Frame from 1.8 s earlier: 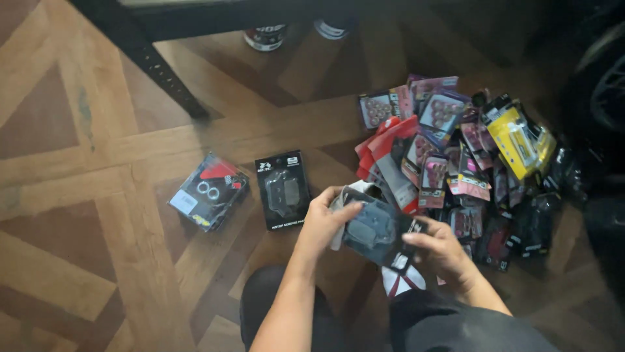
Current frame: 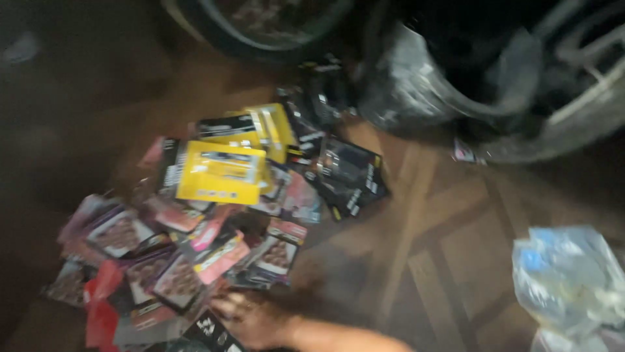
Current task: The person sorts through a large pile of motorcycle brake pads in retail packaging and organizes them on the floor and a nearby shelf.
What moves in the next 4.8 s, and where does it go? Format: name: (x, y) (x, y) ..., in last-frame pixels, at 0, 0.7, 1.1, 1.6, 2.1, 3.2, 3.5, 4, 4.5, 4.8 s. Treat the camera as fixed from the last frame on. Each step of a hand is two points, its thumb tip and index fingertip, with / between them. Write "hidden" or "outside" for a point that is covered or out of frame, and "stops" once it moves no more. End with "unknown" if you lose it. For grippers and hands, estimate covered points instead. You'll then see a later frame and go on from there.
small black brake pad pack: (207, 336) (338, 267) (334, 264) outside outside outside outside stops
small black brake pad pack: hidden hidden hidden hidden hidden hidden (201, 283) (201, 283) (203, 279) (211, 258)
small pink blister pack: (469, 152) (468, 148) (397, 203) (237, 295) hidden hidden hidden hidden hidden hidden
left hand: (69, 351)/(69, 315) (323, 259)/(308, 246) (316, 261)/(308, 251) outside outside outside outside outside outside outside
right hand: (236, 332)/(227, 316) (460, 156)/(471, 157) (371, 222)/(375, 203) (280, 293)/(256, 295) (212, 319)/(206, 328) outside outside outside/(128, 340) (222, 288)/(221, 251) (230, 263)/(232, 248)

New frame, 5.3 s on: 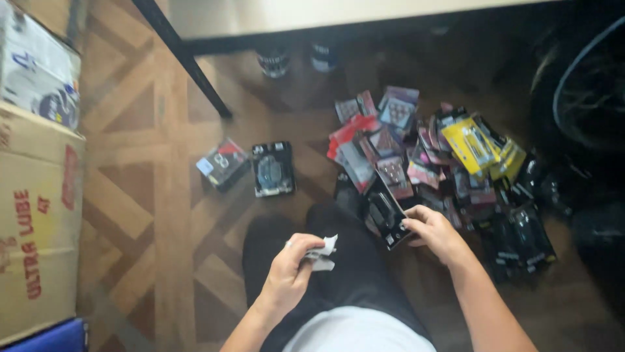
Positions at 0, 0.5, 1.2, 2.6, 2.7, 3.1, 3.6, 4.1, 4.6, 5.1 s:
white wiping cloth: (321, 252) (348, 242) hidden (250, 195) (268, 204) (285, 206) (276, 196) (244, 226) (330, 218) (339, 212)
small black brake pad pack: (387, 213) (300, 234) (319, 263) (266, 169) stops
small black brake pad pack: (347, 191) (347, 191) (347, 191) (347, 191) (345, 191) (345, 197) (370, 219) (398, 250) (320, 206) (313, 218)
left hand: (308, 263)/(320, 247) (337, 260)/(347, 238) (312, 275)/(324, 256) (261, 208)/(250, 200) (273, 223)/(263, 204) (276, 215)/(277, 202) (268, 208)/(265, 191) (244, 235)/(240, 220) (336, 248)/(338, 225) (331, 249)/(336, 224)
right hand: (406, 225)/(402, 221) (348, 246)/(344, 235) (317, 250)/(320, 239) (350, 219)/(364, 212) (348, 212)/(362, 206) (352, 213)/(357, 215) (381, 219)/(386, 220) (419, 260)/(416, 254) (347, 214)/(342, 208) (342, 223)/(334, 217)

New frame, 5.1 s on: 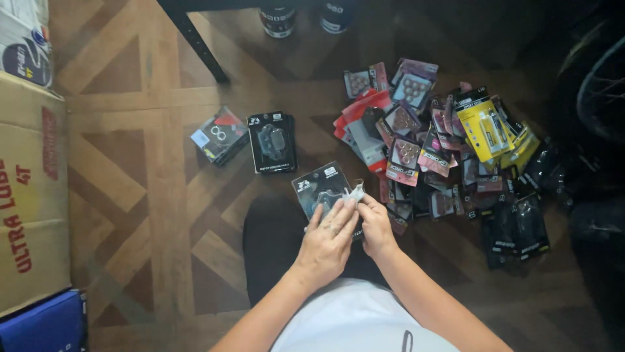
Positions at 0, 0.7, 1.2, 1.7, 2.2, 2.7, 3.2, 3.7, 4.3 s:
white wiping cloth: (355, 195) (311, 231) (265, 180) (252, 177) (264, 195) (349, 177) (445, 235) (428, 256) hidden
small black brake pad pack: (324, 196) (326, 196) (280, 144) (257, 135) stops
bunch of black brake pad packs: (514, 230) (514, 230) (514, 230) (514, 230) (514, 230) (514, 230) (512, 240) (485, 248) (442, 238)
left hand: (343, 235)/(352, 209) (291, 189)/(321, 184) (272, 163)/(273, 159) (262, 172)/(243, 177) (264, 198)/(257, 190) (344, 181)/(345, 171) (468, 229)/(458, 228) (442, 250)/(443, 239) (422, 239)/(417, 231)
right hand: (356, 202)/(347, 195) (348, 191)/(343, 191) (347, 201)/(343, 197) (338, 205)/(333, 199) (414, 182)/(414, 182) (412, 218)/(412, 219) (507, 238)/(538, 247) (457, 238)/(503, 242) (429, 235)/(455, 249)

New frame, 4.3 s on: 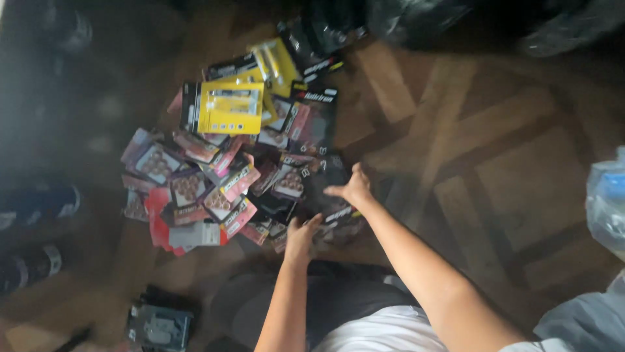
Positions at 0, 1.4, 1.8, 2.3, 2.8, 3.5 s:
bunch of black brake pad packs: (327, 191) (150, 326) (134, 339) stops
bunch of large black brake shoe packs: (320, 37) (320, 37) (320, 37) (320, 37) (332, 51) (318, 64)
left hand: (319, 215)/(314, 210) (189, 324)/(173, 329) (177, 286)/(174, 281) (276, 201)/(272, 185) (303, 54)/(300, 53) (308, 58)/(301, 53)
right hand: (329, 189)/(356, 164) (150, 324)/(144, 294) (209, 264)/(208, 259) (320, 120)/(325, 77) (323, 116)/(325, 75) (321, 111)/(331, 83)

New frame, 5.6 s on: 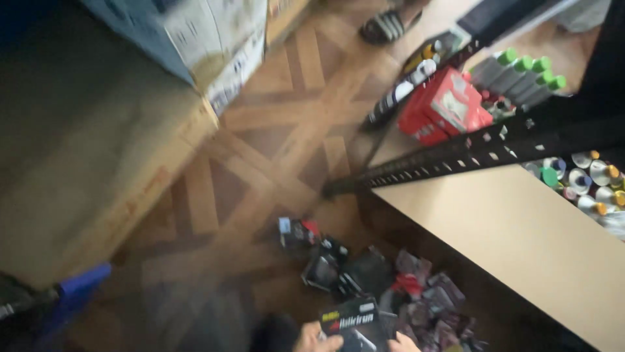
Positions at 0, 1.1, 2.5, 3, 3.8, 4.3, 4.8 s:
white wiping cloth: hidden (289, 325) (448, 343) outside (399, 296) (295, 283) hidden
bunch of large black brake shoe packs: (355, 328) (409, 275) stops
black Italkirun brake pad pack: hidden hidden outside outside outside (335, 247) (334, 204)
left hand: (336, 342)/(340, 333) (302, 313)/(298, 302) outside outside (396, 305)/(396, 300) (307, 260)/(303, 260) (299, 213)/(285, 220)
right hand: (396, 326)/(376, 328) outside outside outside (403, 330)/(384, 328) (380, 317)/(376, 313) (352, 235)/(350, 231)

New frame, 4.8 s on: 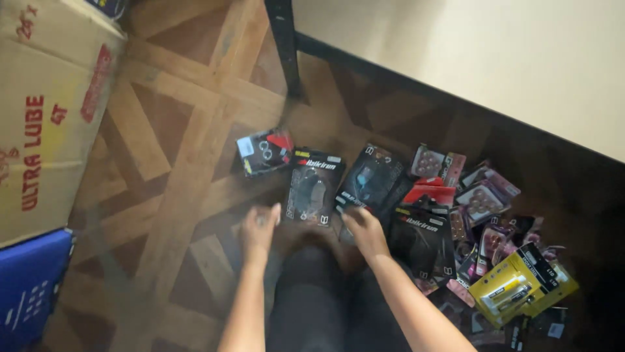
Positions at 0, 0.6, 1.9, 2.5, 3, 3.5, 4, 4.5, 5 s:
white wiping cloth: hidden hidden (278, 206) (313, 265) (269, 273) (228, 302) (215, 295) (226, 313) (231, 273)
black Italkirun brake pad pack: (314, 189) (323, 207) (327, 193) stops
maroon flip-flop: hidden hidden hidden hidden hidden (257, 277) (278, 273) (254, 246) (260, 267)
left hand: (280, 212)/(271, 223) (319, 218)/(314, 212) (299, 206)/(280, 198) (310, 267)/(315, 261) (273, 280)/(269, 276) (237, 303)/(228, 297) (254, 275)/(254, 268) (227, 319)/(220, 316) (235, 282)/(226, 265)
right hand: (345, 217)/(345, 210) (328, 218)/(337, 198) (366, 218)/(375, 217) (356, 220)/(361, 223) (357, 232)/(373, 212) (357, 237)/(379, 210) (363, 237)/(390, 208) (395, 258)/(409, 226) (457, 335)/(458, 327)

